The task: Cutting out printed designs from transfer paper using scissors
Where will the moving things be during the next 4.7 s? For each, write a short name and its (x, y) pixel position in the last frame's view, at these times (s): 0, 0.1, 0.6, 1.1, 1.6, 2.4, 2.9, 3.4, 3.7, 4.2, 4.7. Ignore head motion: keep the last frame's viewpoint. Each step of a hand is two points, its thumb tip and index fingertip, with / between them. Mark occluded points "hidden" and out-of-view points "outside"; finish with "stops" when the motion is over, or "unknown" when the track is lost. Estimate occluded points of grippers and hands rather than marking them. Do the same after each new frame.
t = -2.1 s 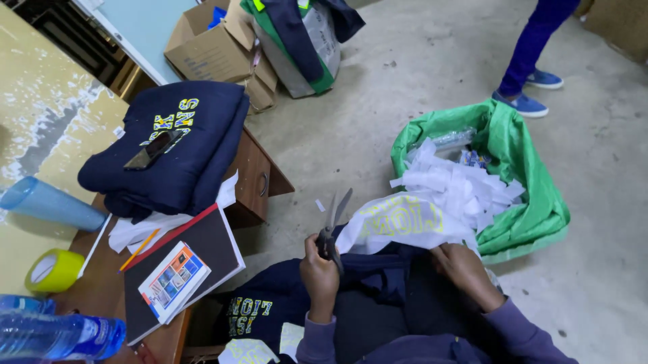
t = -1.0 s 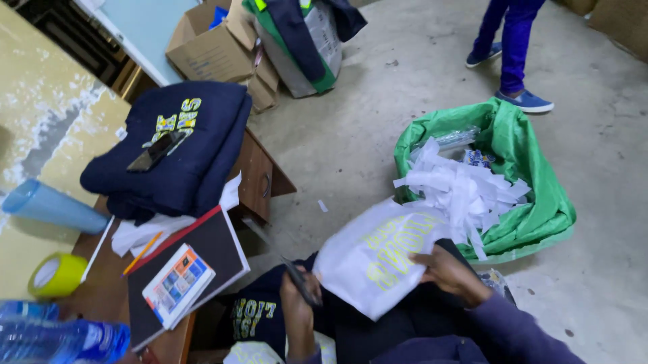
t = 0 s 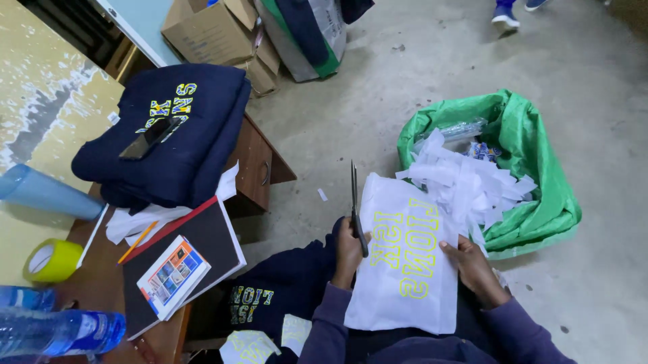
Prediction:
black-handled scissors: (356, 214) (351, 211) (353, 216) (262, 238) (400, 219) (427, 229) (394, 224) (397, 221) (400, 221) (414, 217) (414, 221)
white sheet with yellow lettering: (405, 253) (403, 253) (395, 265) (415, 254) (406, 263) (402, 259) (416, 259) stops
navy sweatshirt: (334, 253) (330, 255) (322, 264) (349, 253) stops
left hand: (374, 232)/(361, 219) (369, 232)/(356, 217) (345, 234)/(340, 227) (263, 250)/(256, 256) (402, 243)/(395, 227) (426, 253)/(415, 240) (416, 245)/(402, 232) (416, 242)/(403, 232) (417, 240)/(403, 230) (425, 246)/(410, 230) (421, 249)/(407, 235)
right hand: (436, 242)/(437, 238) (429, 245)/(432, 244) (423, 253)/(421, 252) (447, 244)/(448, 242) (423, 256)/(422, 252) (429, 256)/(437, 262) (431, 253)/(432, 254) (416, 254)/(434, 254) (415, 250)/(433, 256) (434, 247)/(432, 249) (584, 233)/(583, 225)

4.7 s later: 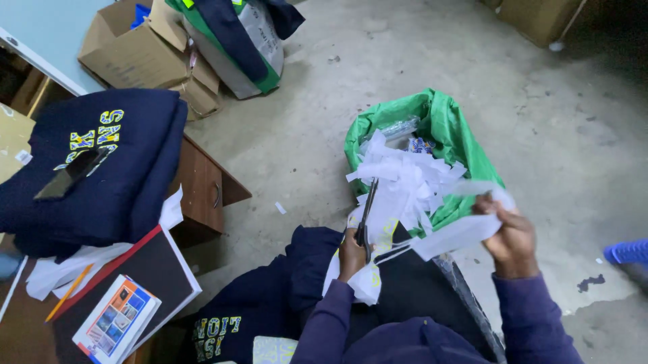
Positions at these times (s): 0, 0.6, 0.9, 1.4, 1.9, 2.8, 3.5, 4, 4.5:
black-handled scissors: (364, 220) (347, 222) (354, 230) (372, 212) (364, 220) (368, 216) (380, 206) hidden hidden
white sheet with yellow lettering: (373, 253) (368, 252) (371, 250) (369, 251) (369, 251) (373, 251) (367, 263) (365, 243) (363, 225)
long white offcut strip: (461, 227) (418, 295) (421, 304) (409, 270) (387, 267) (395, 268) (416, 282) (439, 132) (428, 125)
left hand: (374, 246)/(361, 234) (369, 241)/(356, 232) (370, 242)/(356, 231) (373, 244)/(363, 238) (370, 245)/(358, 235) (374, 245)/(364, 239) (385, 227)/(367, 212) unknown
right hand: (497, 206)/(496, 199) (385, 267)/(375, 255) (392, 268)/(382, 265) (391, 267)/(394, 263) (379, 280)/(389, 263) (388, 279)/(386, 280) (381, 229)/(386, 228) (427, 126)/(424, 134) (381, 200)/(377, 179)

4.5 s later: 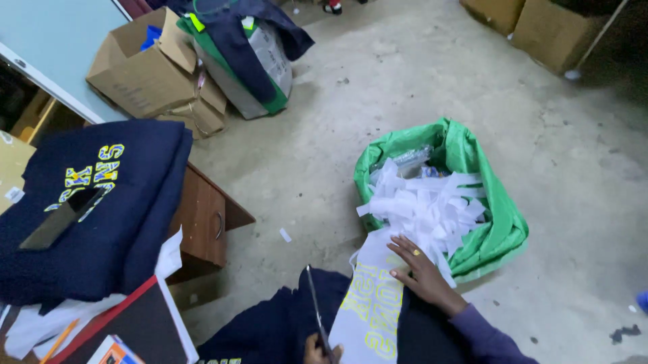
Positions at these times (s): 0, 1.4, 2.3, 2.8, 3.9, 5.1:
black-handled scissors: hidden outside outside outside (344, 360) (307, 328)
white sheet with yellow lettering: (373, 301) (371, 293) (359, 315) (367, 314) (369, 314) (353, 291)
navy sweatshirt: (324, 298) (317, 310) (313, 317) (315, 315) (312, 321) (347, 334)
right hand: (393, 273)/(389, 248) (369, 311)/(360, 300) (354, 348)/(346, 351) (353, 357)/(344, 354) outside/(351, 346) (415, 231)/(410, 219)

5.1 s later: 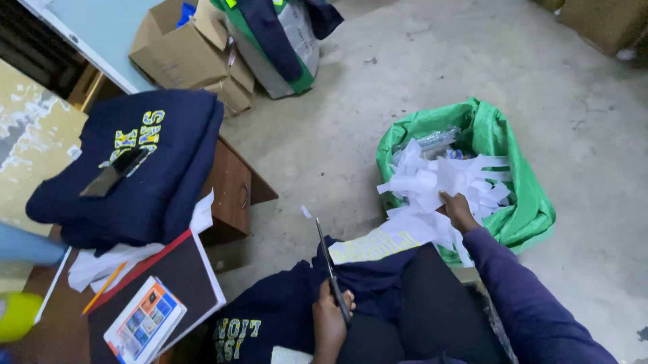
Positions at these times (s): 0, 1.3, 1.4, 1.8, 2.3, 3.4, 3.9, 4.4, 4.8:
black-handled scissors: (332, 275) (347, 293) (353, 302) (319, 299) (301, 288) (344, 307) (356, 347) (353, 345) (353, 324)
white sheet with yellow lettering: (377, 246) (374, 261) (376, 267) (371, 290) (358, 290) (377, 241) (390, 242) (374, 248) (371, 260)
navy sweatshirt: (370, 283) (330, 286) (328, 290) (314, 278) (315, 270) (358, 285) (341, 268) (330, 265) (327, 273)
left hand: (347, 294)/(341, 282) (372, 306)/(370, 307) (379, 324)/(386, 320) (352, 323)/(343, 298) (329, 303)/(330, 296) (362, 337)/(359, 324) outside outside outside/(351, 351)
right hand: (440, 200)/(435, 189) (396, 295)/(393, 275) (394, 301)/(390, 291) (401, 263)/(409, 259) (382, 297)/(359, 284) (395, 249)/(393, 253) (383, 253)/(372, 268) (373, 265)/(373, 251) (369, 283)/(371, 269)

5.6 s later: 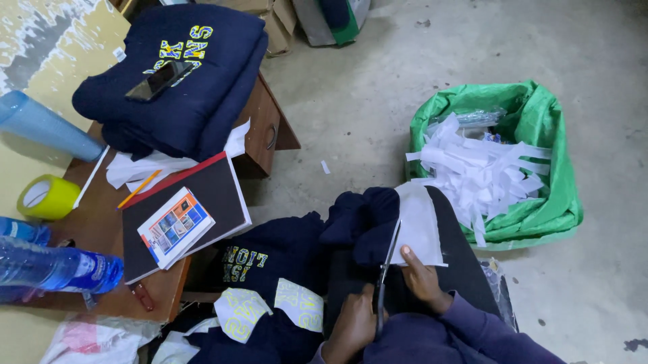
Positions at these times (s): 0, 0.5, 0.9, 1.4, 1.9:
black-handled scissors: (384, 273) (383, 270) (385, 261) (377, 255) (344, 197)
white sheet with yellow lettering: (416, 224) (410, 232) (405, 240) (397, 240) (385, 232)
navy sweatshirt: (360, 224) (355, 227) (352, 227) (348, 225) (361, 207)
left hand: (381, 310)/(374, 302) (386, 305)/(378, 293) (392, 295)/(385, 283) (393, 277)/(380, 270) (364, 216)/(343, 197)
right hand: (403, 261)/(404, 247) (401, 266)/(400, 252) (395, 269)/(394, 254) (394, 269)/(387, 258) (424, 231)/(417, 224)

